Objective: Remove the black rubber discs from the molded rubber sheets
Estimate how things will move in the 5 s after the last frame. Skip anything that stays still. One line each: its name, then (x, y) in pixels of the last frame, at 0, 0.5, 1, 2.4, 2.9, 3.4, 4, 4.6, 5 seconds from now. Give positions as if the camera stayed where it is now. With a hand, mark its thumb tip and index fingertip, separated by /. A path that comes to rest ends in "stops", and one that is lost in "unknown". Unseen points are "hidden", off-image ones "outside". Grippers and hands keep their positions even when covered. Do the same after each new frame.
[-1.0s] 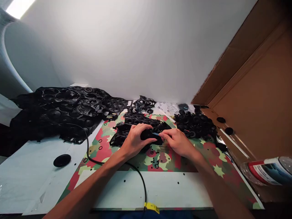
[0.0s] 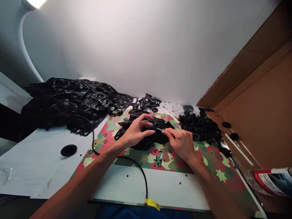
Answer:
left hand: (156, 132)/(152, 120) (158, 138)/(151, 124) (157, 133)/(151, 122) (156, 133)/(144, 125) (157, 133)/(144, 126) (156, 130)/(144, 125) (156, 130)/(145, 126) (157, 136)/(146, 128) (154, 135)/(146, 128)
right hand: (164, 130)/(165, 137) (166, 129)/(168, 136) (164, 132)/(165, 140) (164, 130)/(168, 139) (163, 131)/(168, 140) (163, 130)/(171, 141) (163, 131)/(170, 141) (165, 129)/(168, 136) (164, 128)/(170, 139)

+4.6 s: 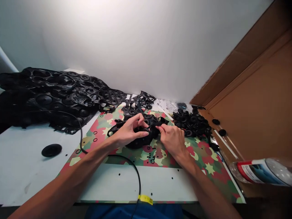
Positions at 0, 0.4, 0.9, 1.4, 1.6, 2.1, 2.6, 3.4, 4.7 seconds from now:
blue metal tweezers: (156, 127) (157, 125) (153, 135) (156, 132) (154, 132) (152, 136) (155, 153) (169, 132) (148, 136)
small black rubber disc: hidden hidden hidden hidden hidden (147, 135) (151, 146) hidden hidden
left hand: (151, 133)/(140, 125) (148, 132)/(140, 125) (147, 123)/(146, 122) (148, 124)/(144, 122) (149, 125)/(145, 123) (146, 123)/(137, 119) (143, 118)/(132, 117) (143, 131)/(147, 123) (143, 137)/(150, 121)
right hand: (160, 126)/(162, 133) (158, 125)/(164, 136) (155, 135)/(161, 146) (158, 133)/(168, 145) (156, 133)/(166, 144) (154, 138)/(165, 150) (156, 159)/(159, 169) (170, 134)/(177, 148) (149, 135)/(158, 148)

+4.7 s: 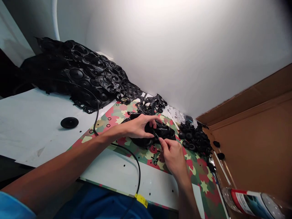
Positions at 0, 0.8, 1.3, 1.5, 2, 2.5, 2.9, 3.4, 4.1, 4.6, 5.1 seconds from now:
blue metal tweezers: (158, 137) (158, 137) (160, 133) (161, 131) (163, 138) (158, 133) (156, 132) (158, 147) (192, 148) (165, 138) (153, 134)
small black rubber disc: hidden hidden hidden hidden hidden hidden hidden (154, 142) (187, 145) hidden hidden
left hand: (153, 137)/(163, 124) (154, 136)/(160, 126) (155, 137)/(155, 122) (155, 140)/(155, 125) (157, 139)/(159, 124) (158, 133)/(161, 124) (159, 124)/(153, 117) (155, 122)/(148, 117) (156, 117)/(155, 117) (150, 130)/(158, 118) (152, 131)/(157, 119)
right hand: (160, 137)/(165, 152) (161, 137)/(163, 151) (163, 133)/(164, 144) (165, 132)/(165, 141) (165, 138)/(174, 151) (159, 133)/(165, 147) (159, 134)/(165, 150) (160, 151)/(158, 163) (192, 150)/(190, 162) (168, 138)/(168, 154) (155, 135)/(157, 150)

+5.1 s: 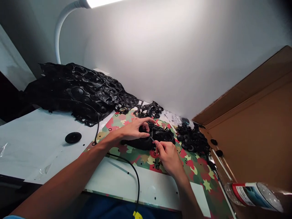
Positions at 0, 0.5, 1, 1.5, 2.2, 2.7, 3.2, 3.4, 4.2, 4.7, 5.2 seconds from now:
blue metal tweezers: (153, 140) (154, 140) (153, 140) (153, 140) (157, 141) (155, 143) (155, 143) (155, 143) (156, 139) (157, 146) (151, 142)
left hand: (151, 136)/(155, 125) (151, 139)/(155, 128) (151, 139)/(152, 131) (151, 140)/(150, 132) (152, 142)/(147, 129) (154, 142)/(147, 130) (152, 141)/(148, 131) (152, 141)/(147, 131) (149, 147)/(146, 130) (155, 136)/(147, 130) (155, 137)/(148, 131)
right hand: (155, 140)/(158, 155) (156, 141)/(160, 155) (155, 141)/(160, 155) (154, 141)/(162, 156) (159, 141)/(163, 158) (157, 144)/(163, 160) (158, 144)/(161, 159) (158, 144)/(162, 159) (158, 141)/(158, 149) (159, 147)/(164, 164) (153, 142)/(156, 158)

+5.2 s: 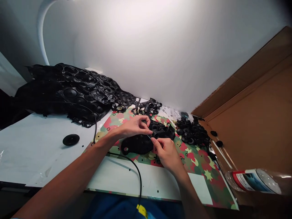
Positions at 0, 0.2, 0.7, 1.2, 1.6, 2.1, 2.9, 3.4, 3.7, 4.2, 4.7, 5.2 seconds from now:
black molded rubber sheet: (147, 136) (147, 137) (149, 137) (152, 136) (153, 136) (152, 136) (151, 138) (150, 137) (151, 137) stops
blue metal tweezers: (150, 137) (150, 137) (154, 140) (160, 151) (171, 160) (193, 136) (180, 138) (160, 145) (163, 144) (163, 143) (161, 145) (168, 142)
small black rubber disc: hidden hidden hidden (157, 140) (165, 152) (188, 134) hidden hidden hidden hidden hidden hidden
left hand: (153, 133)/(147, 127) (154, 131)/(147, 125) (156, 131)/(147, 124) (154, 128)/(146, 123) (153, 128)/(148, 126) (157, 131)/(154, 128) (155, 144)/(156, 135) (155, 141)/(155, 134) (155, 142)/(155, 134) (152, 141)/(153, 134) (159, 139)/(150, 136) (160, 140)/(150, 136)
right hand: (152, 138)/(156, 153) (152, 137)/(159, 152) (156, 141)/(160, 158) (162, 155)/(161, 168) (173, 167)/(171, 175) (193, 137)/(191, 148) (182, 139)/(181, 151) (163, 147)/(164, 161) (166, 145)/(164, 159) (165, 143)/(164, 157) (164, 145)/(163, 158) (171, 142)/(168, 154)

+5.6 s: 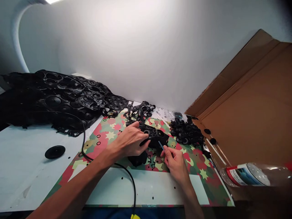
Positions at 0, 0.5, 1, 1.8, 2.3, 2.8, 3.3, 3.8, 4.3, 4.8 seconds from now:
blue metal tweezers: (161, 145) (162, 147) (161, 150) (155, 153) (156, 153) (157, 150) (156, 146) (158, 146) (159, 144) (158, 148)
left hand: (149, 141)/(140, 145) (148, 141)/(140, 144) (150, 158)/(141, 145) (150, 156)/(146, 141) (151, 156)/(147, 143) (153, 152)/(144, 148) (152, 146)/(147, 143) (154, 149)/(148, 148) (152, 152)/(151, 147) (153, 146)/(150, 148)
right hand: (163, 145)/(162, 159) (161, 150)/(161, 155) (162, 154)/(160, 162) (158, 156)/(157, 166) (160, 154)/(155, 164) (161, 153)/(156, 162) (159, 149)/(158, 160) (160, 146)/(160, 159) (161, 144)/(161, 153) (162, 149)/(162, 160)

